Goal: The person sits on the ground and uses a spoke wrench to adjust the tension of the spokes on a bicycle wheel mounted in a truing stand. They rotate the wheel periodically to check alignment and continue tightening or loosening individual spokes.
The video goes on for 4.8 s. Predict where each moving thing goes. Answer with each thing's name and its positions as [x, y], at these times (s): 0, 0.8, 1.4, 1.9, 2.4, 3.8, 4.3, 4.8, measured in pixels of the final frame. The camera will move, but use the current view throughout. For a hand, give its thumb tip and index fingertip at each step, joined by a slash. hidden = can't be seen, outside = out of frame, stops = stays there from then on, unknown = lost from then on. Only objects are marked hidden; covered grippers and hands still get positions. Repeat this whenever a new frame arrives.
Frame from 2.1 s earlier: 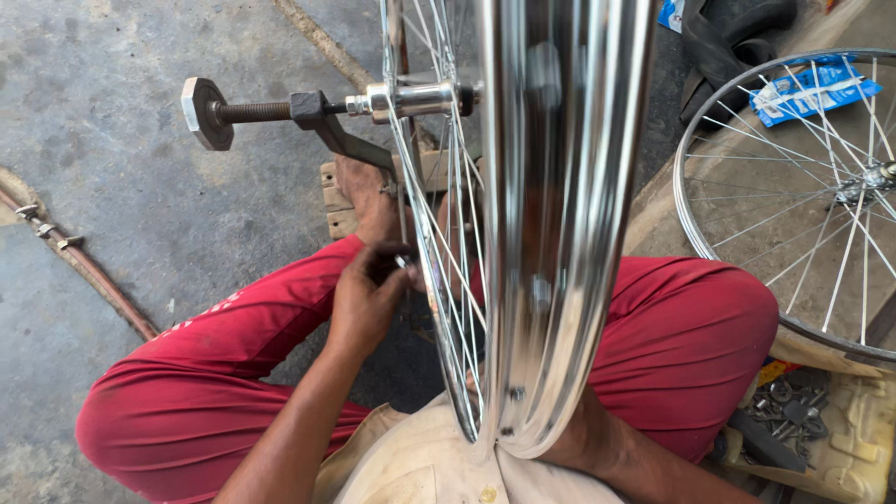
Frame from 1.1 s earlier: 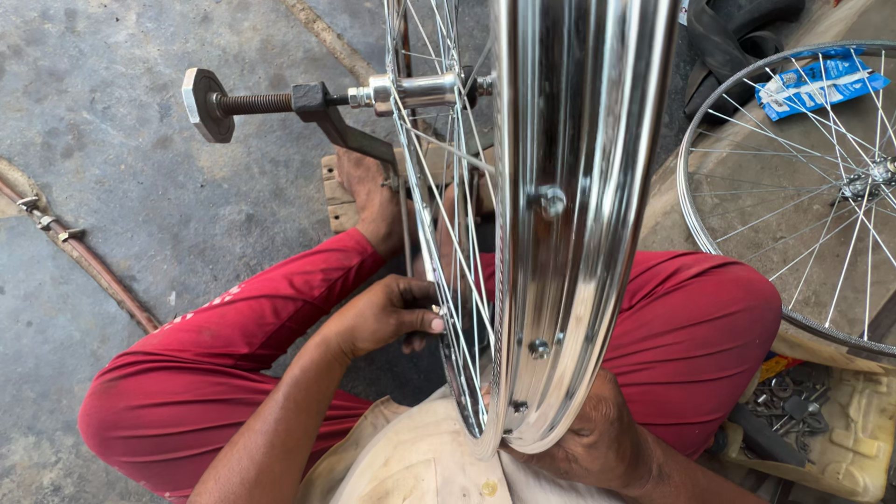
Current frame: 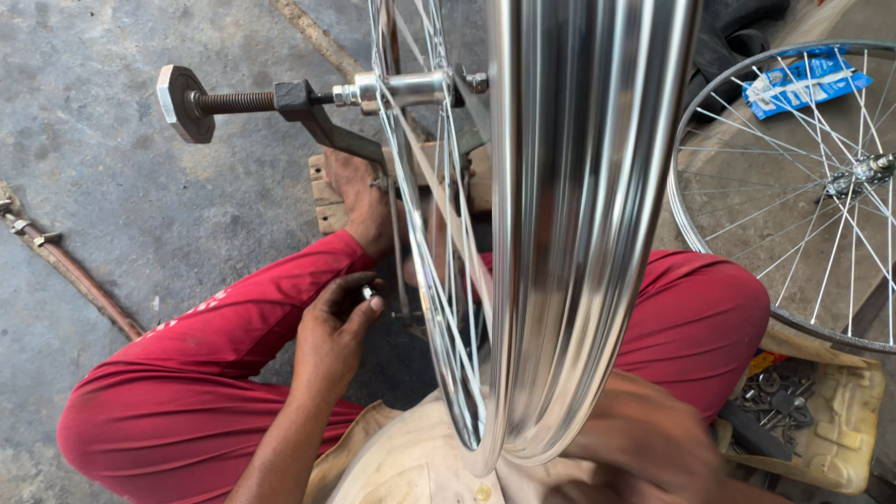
chrome spoked bicycle wheel: [532, 210] [527, 210] [507, 211] [526, 217] [534, 215] [527, 212] [518, 216] [517, 211]
small round metal spoke wrench: [368, 293] [374, 291] [402, 305] [423, 298] [425, 305] [424, 301] [417, 286] [425, 297]
left hand: [377, 302]/[374, 280] [379, 301]/[378, 276] [404, 318]/[403, 293] [424, 311]/[418, 294] [427, 313]/[420, 291] [422, 290]/[431, 274] [427, 299]/[427, 276] [446, 310]/[433, 292]
right hand: [526, 462]/[528, 420] [492, 431]/[471, 410] [489, 410]/[464, 385] [491, 424]/[476, 390] [487, 422]/[471, 386] [483, 436]/[478, 400] [484, 425]/[480, 392] [484, 423]/[476, 388]

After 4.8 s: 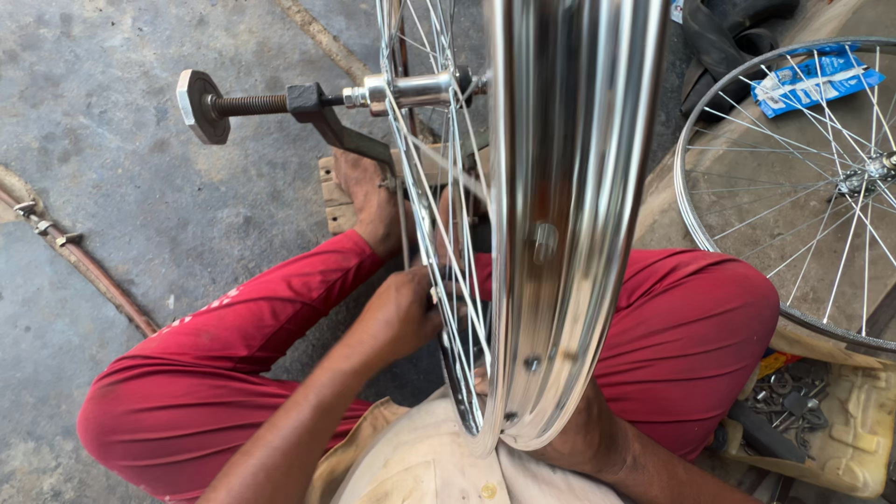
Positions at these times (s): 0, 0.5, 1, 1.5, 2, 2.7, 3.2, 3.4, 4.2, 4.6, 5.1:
chrome spoked bicycle wheel: [524, 210] [515, 207] [501, 207] [492, 209] [476, 208] [502, 207] [512, 209] [515, 208] [528, 213] [525, 214] [515, 214]
small round metal spoke wrench: [433, 295] [428, 293] [431, 296] [437, 325] [424, 286] [432, 301] [417, 275] [413, 266] [427, 282] [431, 293] [419, 256]
left hand: [453, 309]/[440, 291] [435, 307]/[431, 284] [453, 319]/[451, 276] [452, 346]/[453, 317] [441, 298]/[443, 272] [434, 304]/[446, 284] [410, 279]/[409, 260] [410, 273]/[406, 257] [435, 295]/[439, 275] [437, 305]/[439, 281] [421, 262]/[416, 237]
right hand: [491, 419]/[483, 385] [492, 409]/[477, 375] [484, 410]/[479, 383] [486, 415]/[480, 389] [488, 388]/[482, 367] [500, 383]/[471, 357] [494, 412]/[478, 376] [490, 417]/[478, 390] [489, 441]/[487, 406] [493, 424]/[487, 395] [495, 441]/[492, 411]

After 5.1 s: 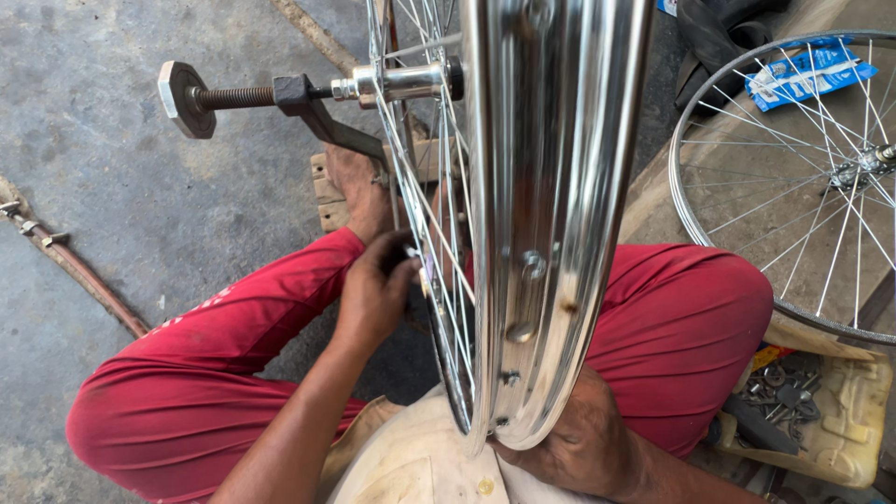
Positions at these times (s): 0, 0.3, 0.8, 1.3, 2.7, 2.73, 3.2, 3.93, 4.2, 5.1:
chrome spoked bicycle wheel: [510, 210] [525, 208] [516, 210] [508, 207] [500, 214] [501, 213] [495, 210] [531, 208] [540, 207] [529, 211]
small round metal spoke wrench: [413, 253] [413, 283] [428, 304] [432, 311] [428, 302] [428, 300] [424, 297] [359, 287] stops
left hand: [415, 260]/[411, 234] [417, 294]/[415, 275] [430, 317]/[432, 298] [431, 320]/[438, 309] [433, 309]/[433, 287] [433, 309]/[433, 288] [431, 306]/[422, 279] [372, 291]/[367, 273] stops
right hand: [491, 439]/[488, 409] [493, 420]/[480, 385] [491, 412]/[480, 378] [483, 403]/[480, 373] [496, 402]/[482, 378] [497, 395]/[481, 372] [518, 353]/[485, 351] [522, 434]/[516, 385] [519, 453]/[527, 405] [490, 432]/[484, 387]

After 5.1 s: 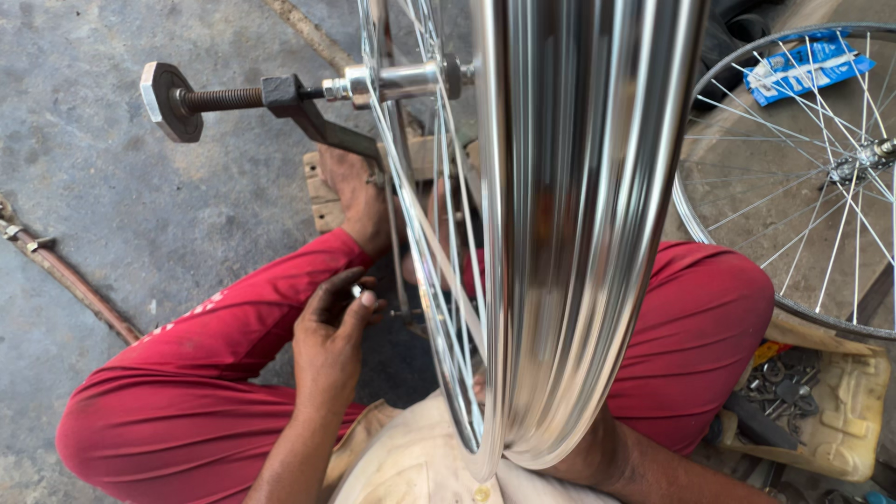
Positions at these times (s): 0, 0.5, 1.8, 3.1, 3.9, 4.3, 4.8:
chrome spoked bicycle wheel: [529, 210] [530, 211] [526, 208] [510, 206] [511, 207] [537, 206] [496, 207]
small round metal spoke wrench: [358, 291] [362, 292] [396, 304] [427, 313] [423, 293] [442, 357] [422, 315]
left hand: [369, 296]/[363, 273] [370, 298]/[368, 275] [400, 315]/[395, 290] [429, 322]/[440, 312] [427, 305]/[419, 279] [433, 369]/[460, 339] [436, 332]/[432, 302]
right hand: [493, 435]/[486, 390] [492, 425]/[484, 395] [508, 420]/[489, 395] [490, 424]/[484, 388] [496, 422]/[488, 393] [494, 447]/[491, 410] [490, 410]/[487, 382]

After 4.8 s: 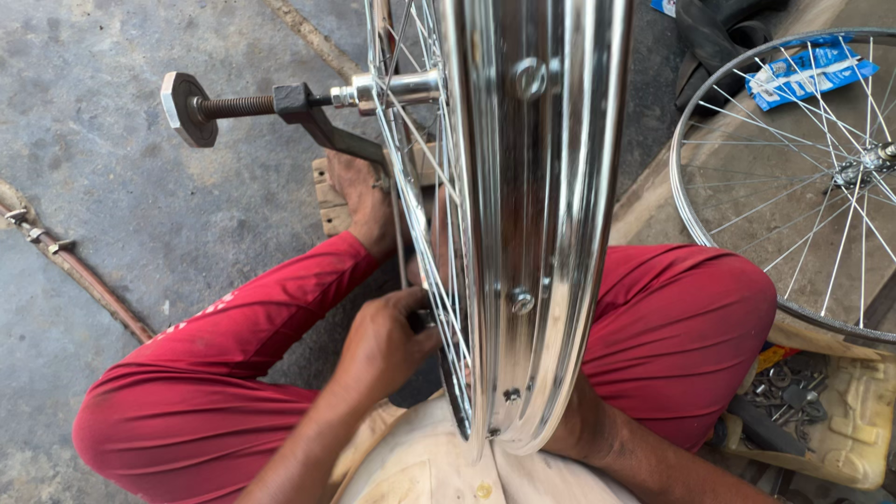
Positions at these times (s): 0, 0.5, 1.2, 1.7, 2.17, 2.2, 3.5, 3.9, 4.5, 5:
chrome spoked bicycle wheel: [498, 210] [536, 209] [524, 209] [518, 211] [513, 210] [514, 209] [499, 207] [496, 209] [488, 209] [514, 209]
small round metal spoke wrench: [426, 316] [434, 308] [423, 289] [421, 285] [416, 262] [412, 257] [388, 295] [403, 295] [427, 297] [426, 294]
left hand: [439, 332]/[435, 303] [433, 313]/[442, 295] [433, 294]/[436, 268] [437, 292]/[436, 267] [419, 275]/[416, 251] [417, 270]/[413, 249] [385, 299]/[384, 279] [401, 299]/[400, 279] [425, 303]/[442, 283] [436, 306]/[429, 287]
right hand: [492, 410]/[489, 382] [501, 422]/[485, 381] [500, 422]/[486, 386] [500, 419]/[488, 384] [498, 450]/[496, 412] [500, 455]/[499, 416] [484, 409]/[472, 385] [492, 408]/[482, 379] [493, 405]/[497, 386] [487, 408]/[483, 379]

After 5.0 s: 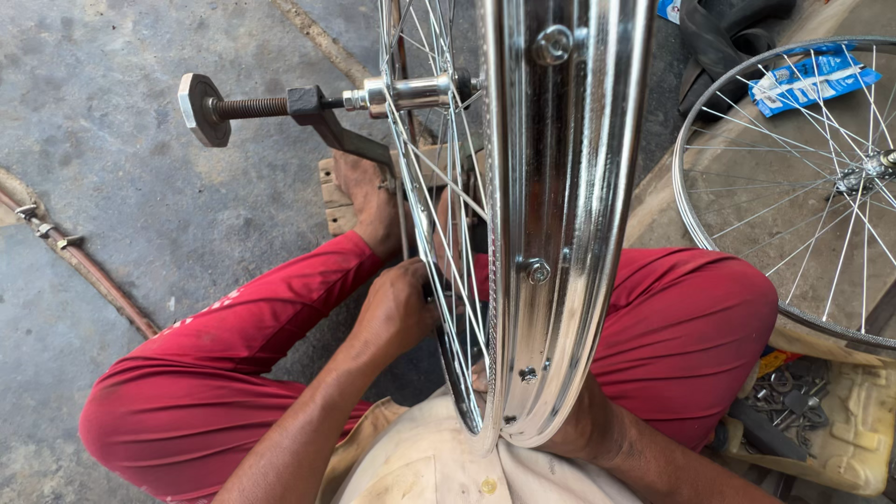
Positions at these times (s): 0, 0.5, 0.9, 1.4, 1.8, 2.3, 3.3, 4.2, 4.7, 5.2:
chrome spoked bicycle wheel: [518, 210] [526, 206] [493, 208] [491, 206] [494, 209] [486, 210] [513, 208] [515, 208] [504, 207] [498, 208]
small round metal spoke wrench: [428, 294] [442, 332] [427, 309] [446, 351] [429, 327] [422, 284] [422, 284] [430, 295] [430, 296] [426, 286]
left hand: [438, 306]/[432, 287] [448, 338]/[460, 335] [450, 324]/[442, 298] [443, 361]/[474, 328] [444, 339]/[441, 315] [420, 293]/[422, 268] [426, 293]/[420, 279] [433, 300]/[442, 280] [426, 292]/[436, 274] [433, 302]/[433, 287]
right hand: [489, 407]/[484, 378] [494, 416]/[490, 382] [489, 408]/[485, 387] [488, 440]/[488, 404] [490, 406]/[485, 384] [491, 399]/[491, 373] [493, 417]/[484, 388] [491, 404]/[478, 365] [490, 417]/[477, 373] [485, 403]/[478, 371]

